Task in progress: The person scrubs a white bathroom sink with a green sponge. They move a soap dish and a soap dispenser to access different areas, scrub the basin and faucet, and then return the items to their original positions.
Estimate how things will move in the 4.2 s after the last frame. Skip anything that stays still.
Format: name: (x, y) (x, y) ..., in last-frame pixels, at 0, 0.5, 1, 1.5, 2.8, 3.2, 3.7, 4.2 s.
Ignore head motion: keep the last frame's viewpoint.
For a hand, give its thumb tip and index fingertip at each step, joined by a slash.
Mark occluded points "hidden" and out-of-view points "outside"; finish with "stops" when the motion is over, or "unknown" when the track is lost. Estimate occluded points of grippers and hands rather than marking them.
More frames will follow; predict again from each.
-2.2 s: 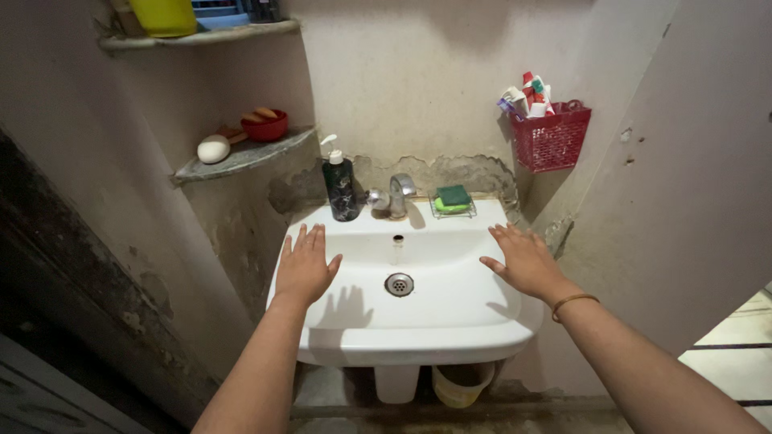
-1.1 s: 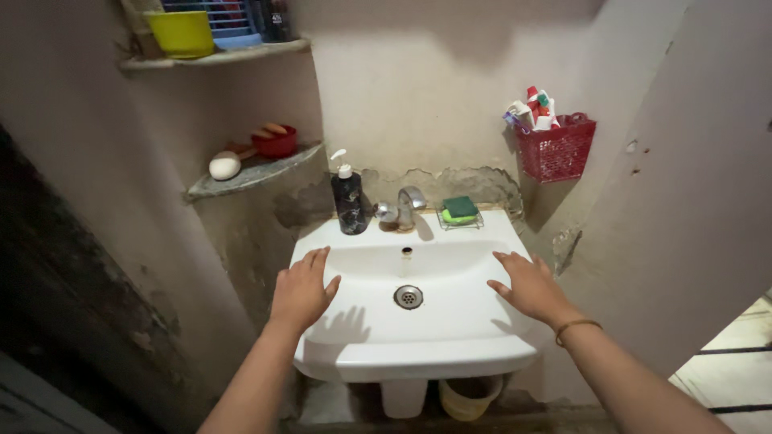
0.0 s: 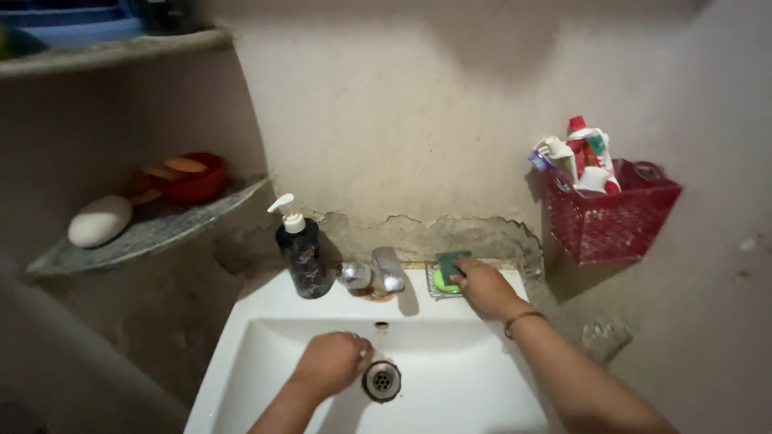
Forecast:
green scouring sponge: (452, 264) (455, 257) (414, 252) (279, 255) (318, 352) (343, 368) (371, 431) (388, 430)
left hand: (369, 353)/(363, 358) (418, 322)/(413, 324) (324, 278)/(328, 272) (259, 253)/(272, 253) (311, 346)/(328, 343) (345, 373)/(342, 393) (244, 345)/(239, 324) (238, 348)/(231, 327)
right hand: (453, 276)/(456, 262) (461, 279)/(457, 268) (451, 239)/(440, 242) (301, 217)/(280, 194) (348, 378)/(347, 359) (365, 386)/(369, 396) outside outside

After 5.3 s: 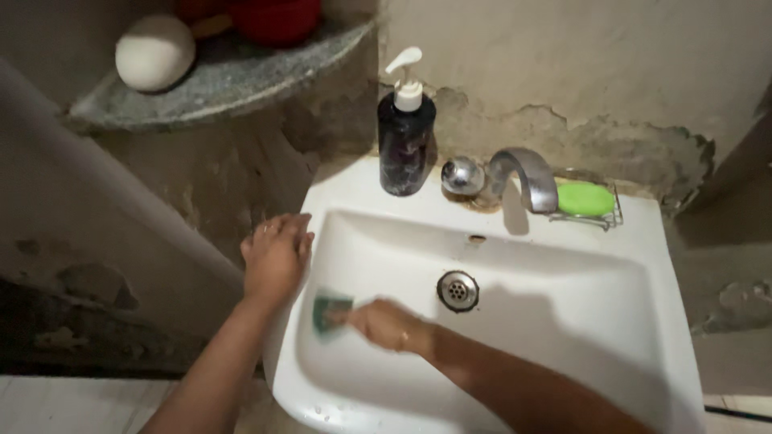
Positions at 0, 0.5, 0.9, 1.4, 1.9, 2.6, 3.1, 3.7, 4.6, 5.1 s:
green scouring sponge: (330, 312) (325, 259) (459, 332) (436, 281) (377, 327) (405, 339) (475, 371) (489, 368) (391, 339) (482, 368)
left hand: (308, 237)/(305, 218) (305, 234)/(302, 219) (311, 234)/(305, 216) (323, 239)/(319, 215) stops
right hand: (356, 322)/(329, 320) (351, 280)/(333, 262) (485, 340)/(460, 342) (443, 306)/(439, 304) (408, 342)/(384, 337) (430, 347)/(413, 347) (490, 394)/(471, 387) (508, 374)/(500, 376) (424, 354)/(411, 353) (493, 382)/(483, 383)

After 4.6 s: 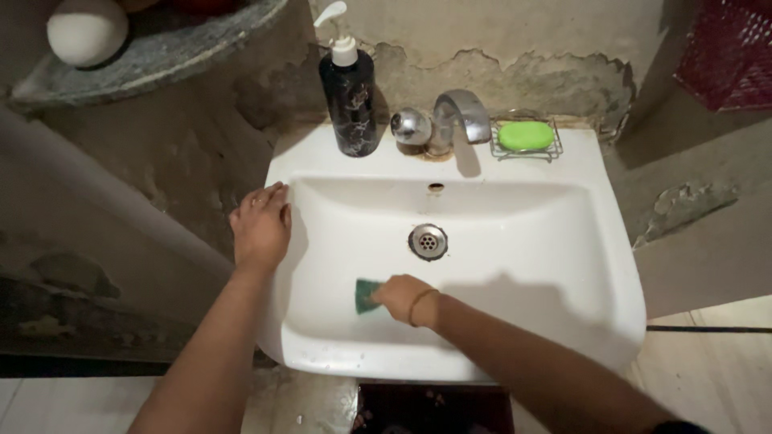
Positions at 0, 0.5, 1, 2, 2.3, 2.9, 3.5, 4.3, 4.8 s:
green scouring sponge: (368, 295) (454, 307) (499, 261) (315, 213) (307, 299) (381, 284) (450, 312) (446, 251) (460, 222)
right hand: (400, 304)/(389, 306) (464, 317)/(456, 319) (508, 274)/(511, 277) (329, 236)/(314, 227) (336, 287)/(311, 288) (406, 291)/(381, 296) (470, 310)/(453, 321) (457, 265)/(457, 262) (440, 243)/(444, 244)

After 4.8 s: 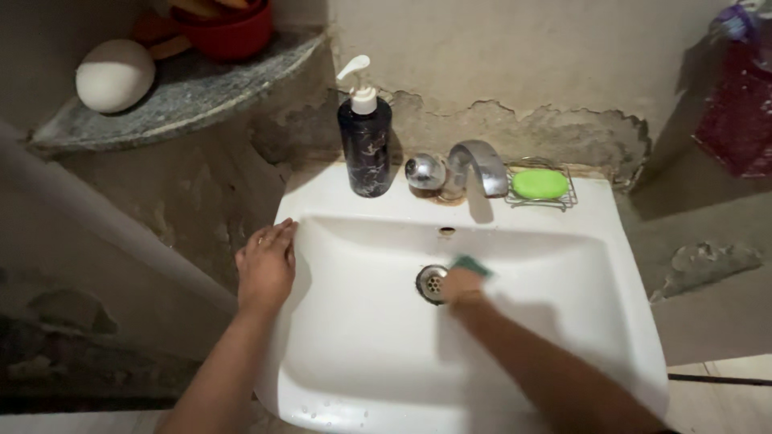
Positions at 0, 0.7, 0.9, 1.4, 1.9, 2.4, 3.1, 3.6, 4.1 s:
green scouring sponge: (469, 268) (491, 268) (517, 347) (435, 273) (422, 364) (444, 333) (359, 336) (336, 366) (458, 382)
right hand: (449, 288)/(453, 289) (479, 282)/(478, 283) (526, 344)/(520, 341) (432, 283)/(431, 277) (438, 370)/(413, 376) (451, 345)/(449, 345) (386, 339)/(364, 351) (363, 369)/(342, 374) (473, 381)/(492, 380)

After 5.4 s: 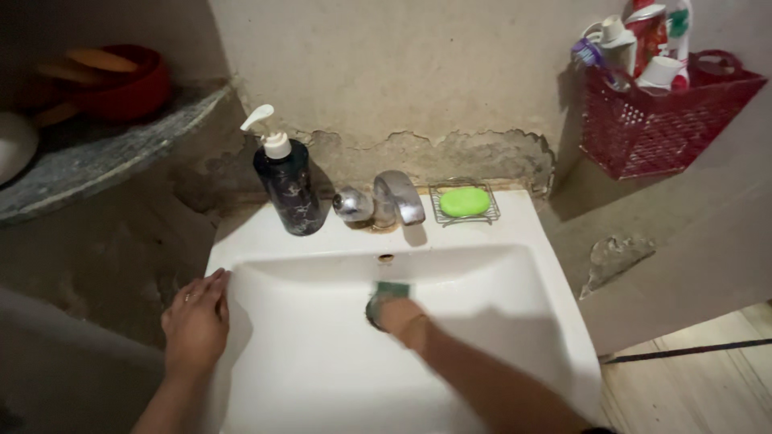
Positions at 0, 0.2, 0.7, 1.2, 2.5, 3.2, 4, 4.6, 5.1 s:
green scouring sponge: (391, 294) (488, 289) (305, 324) (459, 349) (341, 368) (438, 336) (402, 405) (403, 413) outside
right hand: (396, 322)/(391, 317) (488, 326)/(487, 317) (314, 338)/(305, 333) (471, 361)/(473, 362) (372, 365)/(341, 374) (453, 343)/(443, 349) (412, 407)/(419, 406) (411, 410)/(399, 420) outside

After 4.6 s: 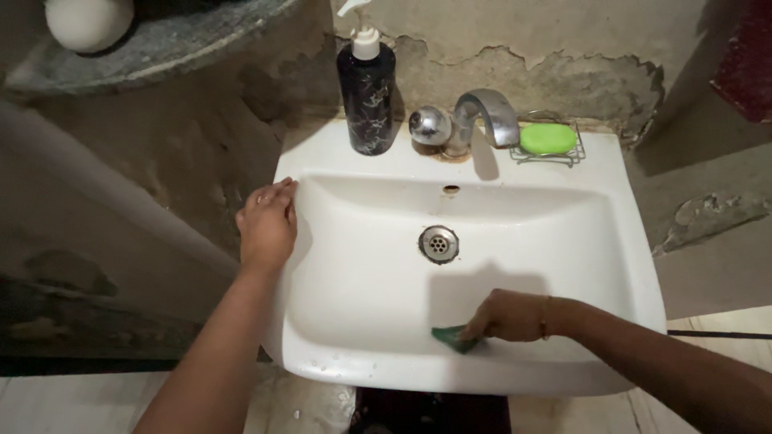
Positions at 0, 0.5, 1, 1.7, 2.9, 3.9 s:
green scouring sponge: (456, 338) (368, 364) (321, 347) (451, 331) (328, 227) (344, 288)
right hand: (465, 336)/(450, 343) (403, 385)/(385, 384) (349, 362)/(319, 355) (456, 332)/(456, 333) (346, 250)/(330, 243) (364, 295)/(357, 293)

